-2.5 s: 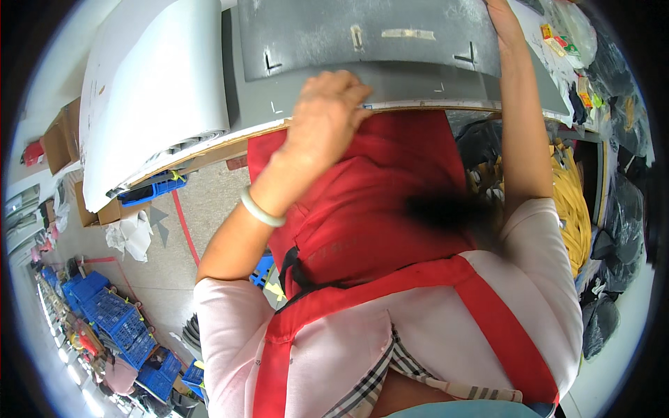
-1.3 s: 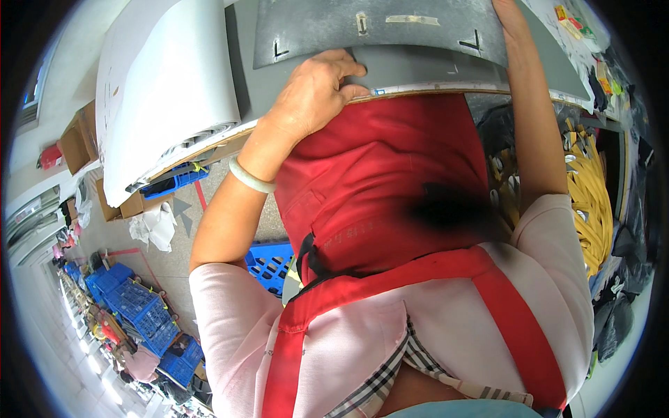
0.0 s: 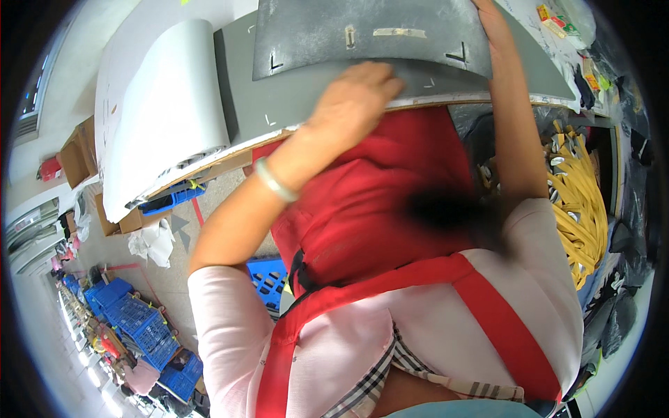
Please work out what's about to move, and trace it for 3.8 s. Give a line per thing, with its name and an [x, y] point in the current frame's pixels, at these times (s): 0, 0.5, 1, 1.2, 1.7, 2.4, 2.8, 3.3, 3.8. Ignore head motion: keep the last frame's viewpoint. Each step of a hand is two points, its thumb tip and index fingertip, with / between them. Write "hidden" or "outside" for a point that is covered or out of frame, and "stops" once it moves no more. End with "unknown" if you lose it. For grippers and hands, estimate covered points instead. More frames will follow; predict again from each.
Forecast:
gray slotted marking template: [366, 19] [419, 3] outside outside [352, 45] [336, 51] [335, 58] stops
round white tailor's chalk: hidden hidden hidden hidden outside [440, 24] [446, 30] [453, 45] [455, 48]
gray sheet with white backing: [261, 102] [309, 69] [256, 25] [161, 109] [180, 109] [172, 106] stops
left hand: [378, 100]/[398, 83] [503, 40]/[511, 34] [144, 40]/[150, 33] [90, 199]/[91, 197] [121, 201]/[111, 224] [298, 126]/[290, 106] [296, 124]/[293, 111] stops
right hand: outside [521, 10]/outside outside outside outside [439, 26]/[441, 24] [446, 31]/[445, 28] [454, 47]/[452, 43] [456, 48]/[455, 45]

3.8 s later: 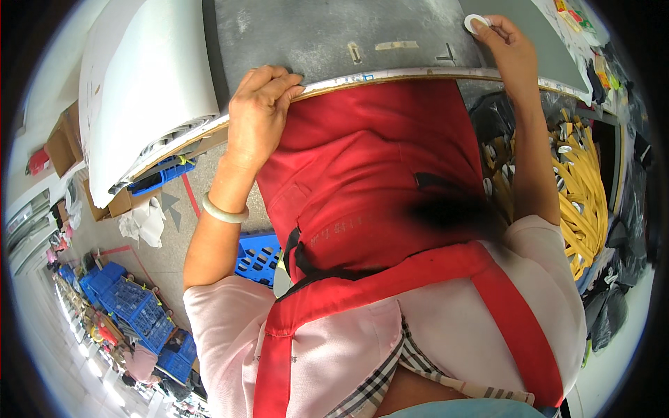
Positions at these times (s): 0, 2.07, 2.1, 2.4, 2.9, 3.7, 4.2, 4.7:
round white tailor's chalk: [476, 24] [450, 40] [451, 43] [442, 54] [461, 54] outside outside hidden
left hand: [299, 90]/[297, 78] [373, 22]/[375, 8] [376, 21]/[376, 4] [378, 17]/[378, 1] [378, 15]/outside [377, 22]/[384, 2] [370, 23]/[375, 4] [391, 23]/[387, 4]
right hand: [478, 24]/[475, 21] [455, 43]/[455, 36] [452, 49]/[452, 42] [442, 55]/[444, 50] [454, 55]/[456, 45] outside outside outside

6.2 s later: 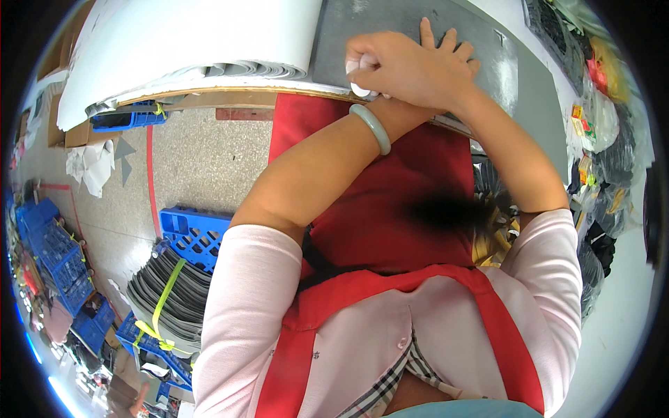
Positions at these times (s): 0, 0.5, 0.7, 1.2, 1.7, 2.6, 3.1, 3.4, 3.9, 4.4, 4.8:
gray slotted marking template: [420, 47] [420, 47] [420, 47] [420, 47] [432, 41] [487, 40] [499, 39] [540, 44] [529, 40] [441, 48] [436, 52]
round white tailor's chalk: [362, 89] [362, 75] [388, 57] [521, 65] [531, 54] [566, 73] [578, 86] [604, 129] [597, 120] [523, 61] [521, 91]
gray sheet with white backing: [541, 110] [541, 110] [541, 110] [541, 110] [541, 110] [541, 110] [367, 52] [415, 68] [212, 5] outside outside
left hand: [466, 83]/[474, 62] [468, 86]/[475, 62] [460, 76]/[464, 54] [459, 73]/[466, 59] [488, 133]/[497, 127] [453, 113]/[463, 107] [537, 99]/[547, 95] outside [81, 81]/[83, 90] [267, 14]/outside [376, 92]/[378, 64]
right hand: [360, 75]/[365, 74] [365, 79]/[357, 64] [391, 65]/[396, 49] [519, 63]/[518, 63] [540, 63]/[532, 53] [567, 80]/[554, 65] [576, 90]/[563, 70] [602, 128]/[591, 108] [594, 117]/[581, 97] [527, 65]/[522, 60] [521, 91]/[519, 88]

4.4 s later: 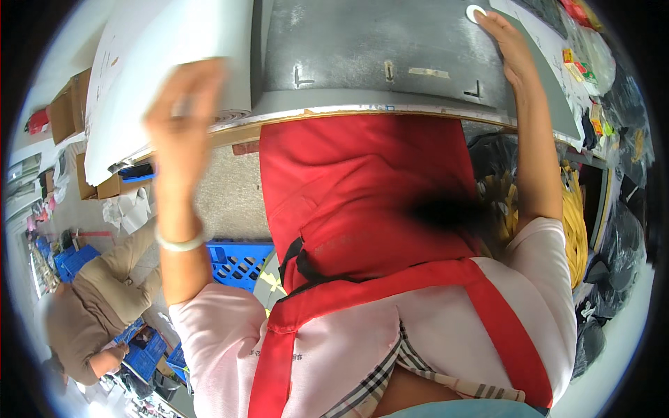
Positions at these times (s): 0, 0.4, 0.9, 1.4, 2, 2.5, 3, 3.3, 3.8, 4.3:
gray slotted marking template: [389, 37] [376, 44] [370, 58] [369, 60] [374, 51] [363, 51] stops
round white tailor's chalk: [476, 14] [486, 46] [479, 49] [478, 54] [479, 61] [479, 67] [457, 96] [469, 91] [463, 32] outside
left hand: [199, 84]/[201, 66] [321, 105]/[315, 80] [320, 109]/[312, 93] [322, 108]/[313, 96] [314, 108]/[308, 95] [414, 59]/[407, 58] [411, 56]/[412, 37] stops
right hand: [479, 16]/[475, 14] [484, 46]/[485, 45] [485, 43]/[483, 46] [485, 45]/[484, 48] [476, 46]/[476, 53] [477, 68]/[473, 66] [457, 96]/[459, 92] [465, 95]/[470, 89] [463, 35]/[466, 36] outside

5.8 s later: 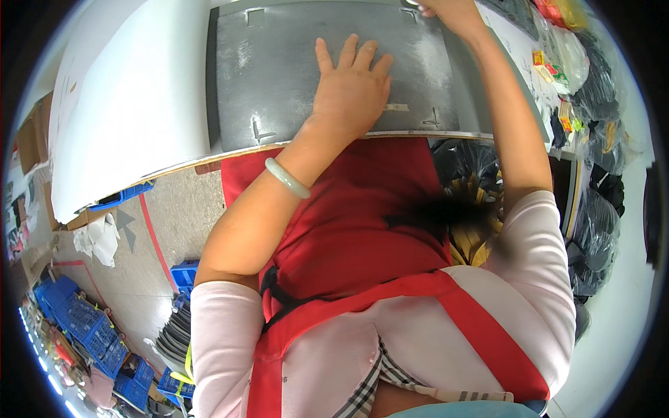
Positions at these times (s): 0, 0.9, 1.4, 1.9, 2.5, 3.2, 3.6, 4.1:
gray slotted marking template: [337, 68] [337, 68] [337, 68] [337, 68] [337, 68] [337, 68] [337, 68] [342, 45]
round white tailor's chalk: [414, 3] [344, 9] [303, 18] [277, 96] [274, 132] [299, 84] [455, 33] [437, 19]
left hand: [385, 78]/[387, 56] [394, 81]/[390, 53] [417, 82]/[416, 51] [386, 91]/[390, 70] [403, 81]/[399, 51] [394, 71]/[394, 53] [404, 78]/[398, 61] [406, 78]/[406, 60]
right hand: outside [262, 1]/outside [308, 9]/[309, 9] [267, 92]/[275, 88] [269, 125]/[275, 117] [324, 74]/[323, 61] [454, 33]/[455, 28] [451, 20]/[442, 18]

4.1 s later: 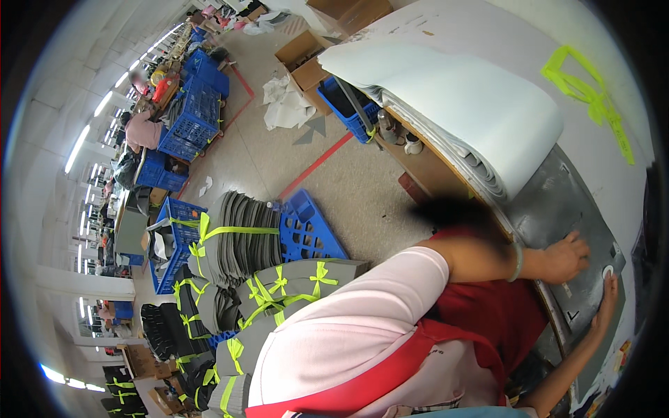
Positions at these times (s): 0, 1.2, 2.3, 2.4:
gray slotted marking template: [573, 235] [597, 236] [579, 222] [587, 231]
round white tailor's chalk: [608, 272] [627, 286] [616, 267] [621, 280]
left hand: [573, 285]/[581, 276] [545, 290]/[548, 283] [545, 284]/[549, 281] [542, 280]/[546, 276]
right hand: [613, 279]/[611, 274] [625, 290]/[620, 273] [624, 297]/[622, 285] [621, 284]/[619, 278]

